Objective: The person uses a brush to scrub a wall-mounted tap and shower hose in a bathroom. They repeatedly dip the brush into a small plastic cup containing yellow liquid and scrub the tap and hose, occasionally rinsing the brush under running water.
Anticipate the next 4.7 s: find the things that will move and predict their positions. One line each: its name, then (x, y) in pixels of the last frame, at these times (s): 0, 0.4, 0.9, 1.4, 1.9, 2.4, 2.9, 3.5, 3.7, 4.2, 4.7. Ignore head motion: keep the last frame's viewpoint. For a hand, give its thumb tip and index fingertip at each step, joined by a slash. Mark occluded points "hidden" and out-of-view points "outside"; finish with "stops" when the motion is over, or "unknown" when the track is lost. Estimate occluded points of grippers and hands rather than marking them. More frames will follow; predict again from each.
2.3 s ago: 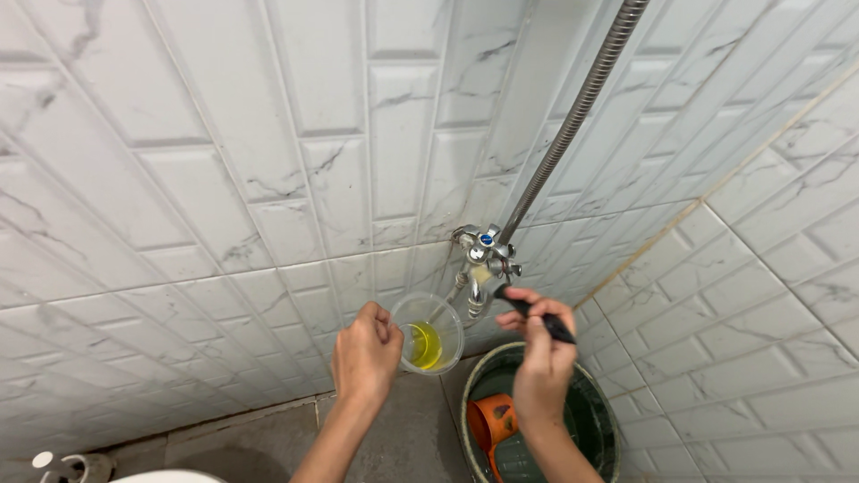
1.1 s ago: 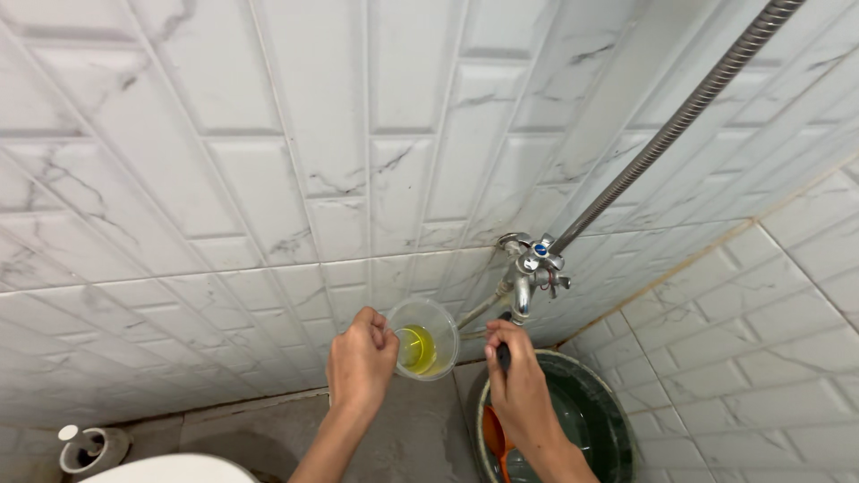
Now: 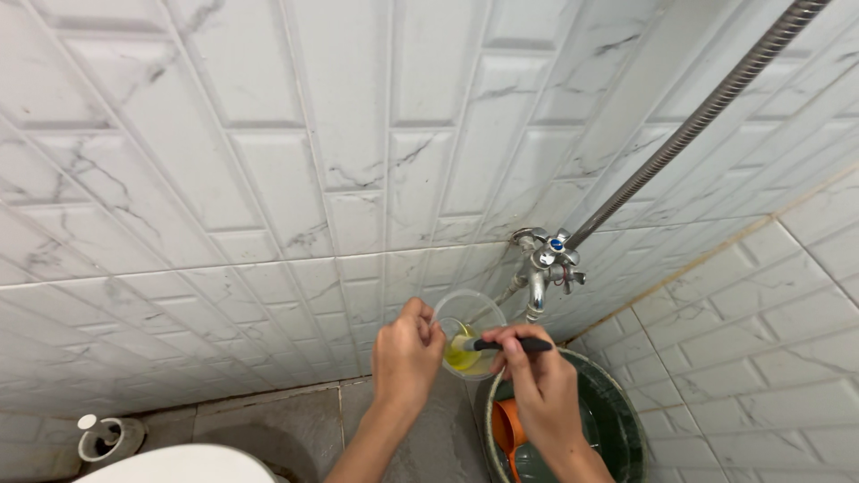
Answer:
clear plastic cup: (468, 334) (495, 353) (499, 360) (499, 357) (496, 351) stops
black-handled paintbrush: (507, 345) (616, 314) (580, 311) (596, 290) (614, 302) (602, 314) (589, 289) (626, 294) (602, 298) (609, 310) (606, 293)
left hand: (437, 326)/(429, 320) (463, 344)/(454, 338) (468, 350)/(459, 344) (468, 347)/(461, 342) (464, 341)/(456, 338) (464, 340)/(455, 335) (467, 340)/(459, 336) (463, 339)/(455, 334) stops
right hand: (515, 341)/(503, 340) (642, 312)/(625, 313) (602, 305)/(590, 306) (619, 293)/(603, 294) (646, 298)/(629, 298) (638, 300)/(620, 302) (615, 295)/(602, 292) (655, 294)/(637, 291) (634, 296)/(618, 294) (632, 307)/(621, 303) (612, 303)/(603, 296)

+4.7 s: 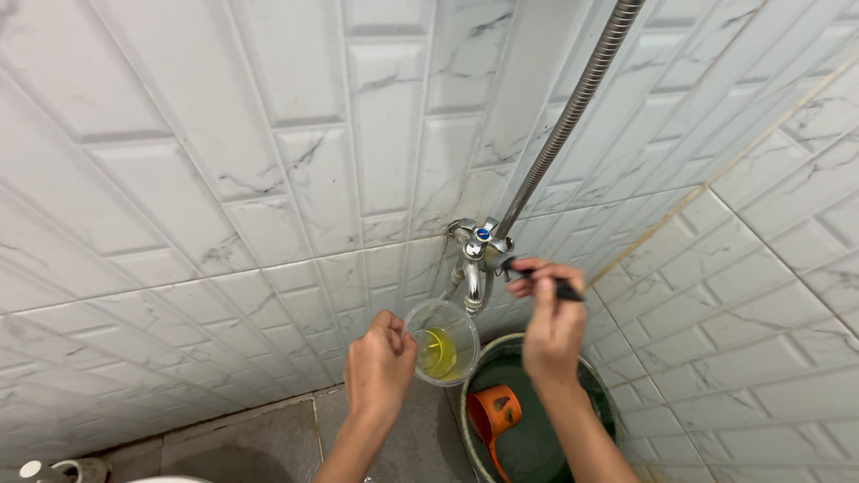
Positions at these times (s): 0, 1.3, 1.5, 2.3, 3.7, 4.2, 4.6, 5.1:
clear plastic cup: (442, 343) (440, 346) (440, 347) (444, 361) (453, 374) (454, 380) stops
black-handled paintbrush: (541, 279) (547, 306) (544, 285) (493, 373) (533, 325) (540, 317) (528, 330) (544, 338)
left hand: (408, 337)/(400, 331) (408, 342)/(400, 337) (406, 343)/(398, 338) (409, 356)/(400, 353) (419, 376)/(410, 371) (421, 379)/(412, 377) (424, 381)/(415, 378) (424, 385)/(419, 383)
right hand: (547, 288)/(539, 282) (571, 298)/(562, 294) (569, 296)/(561, 293) (497, 376)/(503, 352) (535, 332)/(536, 323) (558, 310)/(560, 302) (539, 330)/(540, 320) (545, 341)/(547, 333)

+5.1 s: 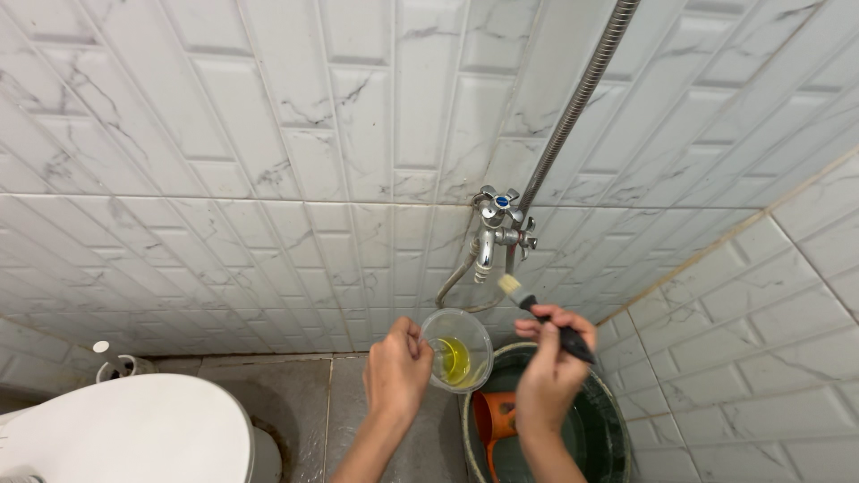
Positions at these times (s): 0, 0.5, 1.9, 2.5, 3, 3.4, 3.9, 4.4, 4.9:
black-handled paintbrush: (546, 321) (541, 295) (532, 247) (546, 274) (563, 279) (507, 305) (536, 283) (556, 303) (520, 286)
right hand: (547, 324)/(550, 317) (553, 301)/(549, 292) (535, 254)/(526, 252) (560, 261)/(553, 257) (575, 281)/(569, 276) (514, 315)/(506, 311) (569, 282)/(559, 280) (586, 296)/(574, 297) (520, 283)/(514, 281)

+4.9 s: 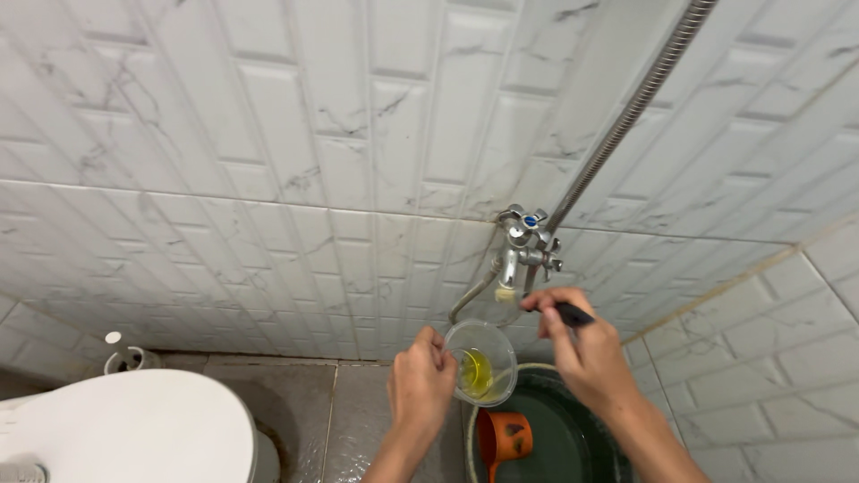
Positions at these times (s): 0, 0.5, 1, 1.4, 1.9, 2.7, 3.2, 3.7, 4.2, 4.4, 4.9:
black-handled paintbrush: (545, 307) (526, 349) (532, 349) (507, 373) (588, 300) (565, 274) (583, 272) (544, 303) (534, 300) (579, 302) (563, 299)
right hand: (546, 304)/(539, 301) (526, 363)/(519, 351) (535, 356)/(527, 350) (512, 372)/(498, 362) (600, 302)/(587, 278) (572, 287)/(559, 279) (601, 275)/(590, 269) (537, 309)/(526, 294) (530, 315)/(522, 304) (564, 310)/(556, 299) (555, 308)/(549, 297)

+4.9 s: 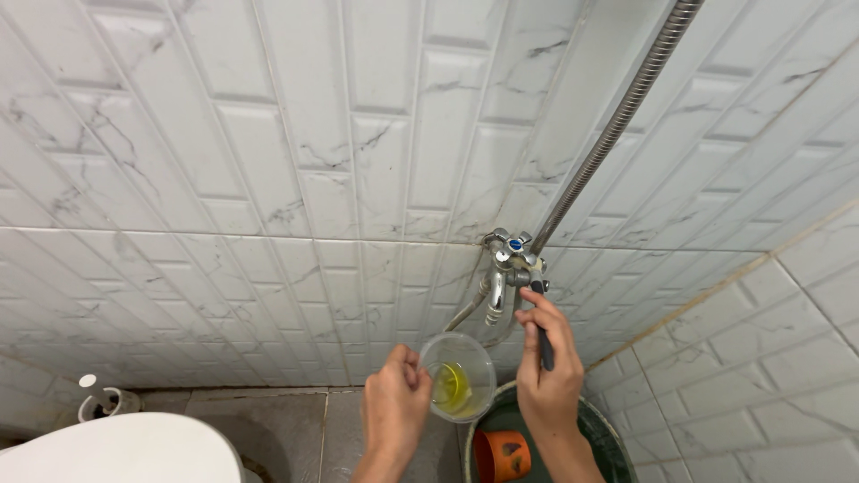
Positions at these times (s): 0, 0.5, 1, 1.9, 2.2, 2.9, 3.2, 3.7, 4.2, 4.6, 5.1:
clear plastic cup: (456, 377) (458, 380) (458, 381) (459, 385) (465, 384) (492, 383) (502, 380) (550, 356) (553, 340) (436, 308) (83, 452)
black-handled paintbrush: (542, 315) (538, 315) (498, 321) (577, 300) (576, 319) (579, 344) (548, 373) (632, 330) (715, 325) (527, 283) (114, 404)
left hand: (425, 372)/(418, 368) (427, 375)/(418, 370) (426, 376)/(417, 370) (426, 380)/(419, 375) (433, 380)/(425, 376) (460, 378)/(452, 373) (466, 370)/(457, 364) (502, 333)/(494, 340) (491, 309)/(480, 321) (361, 276)/(360, 291) outside/(5, 480)
right hand: (535, 325)/(529, 314) (530, 324)/(524, 317) (493, 330)/(483, 326) (573, 300)/(562, 294) (580, 315)/(566, 312) (603, 326)/(574, 323) (557, 352)/(530, 351) (623, 331)/(605, 306) (709, 340)/(678, 308) (501, 303)/(497, 272) (95, 420)/(103, 398)

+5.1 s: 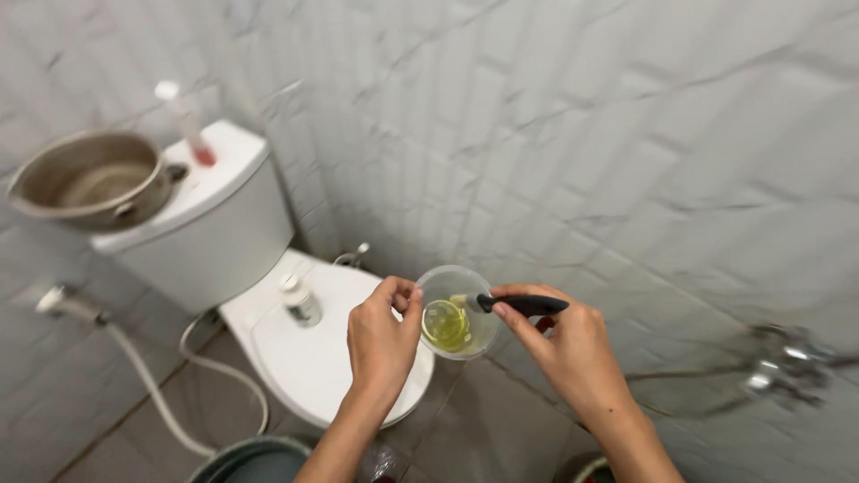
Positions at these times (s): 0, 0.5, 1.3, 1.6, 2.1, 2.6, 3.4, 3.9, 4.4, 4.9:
clear plastic cup: (455, 313) (381, 337) (369, 344) (380, 348) stops
black-handled paintbrush: (510, 305) (403, 323) (379, 337) (437, 324) outside outside outside outside outside (837, 466)
left hand: (415, 293)/(412, 299) (350, 332)/(350, 337) (343, 335)/(335, 339) (349, 313)/(342, 299) (641, 348)/(643, 322) (783, 452)/(775, 451) (797, 448)/(772, 419) (831, 429)/(820, 429) outside outside/(814, 464)
right hand: (501, 309)/(500, 294) (395, 325)/(396, 315) (372, 344)/(373, 336) (432, 322)/(430, 313) outside/(812, 469) outside outside outside outside outside

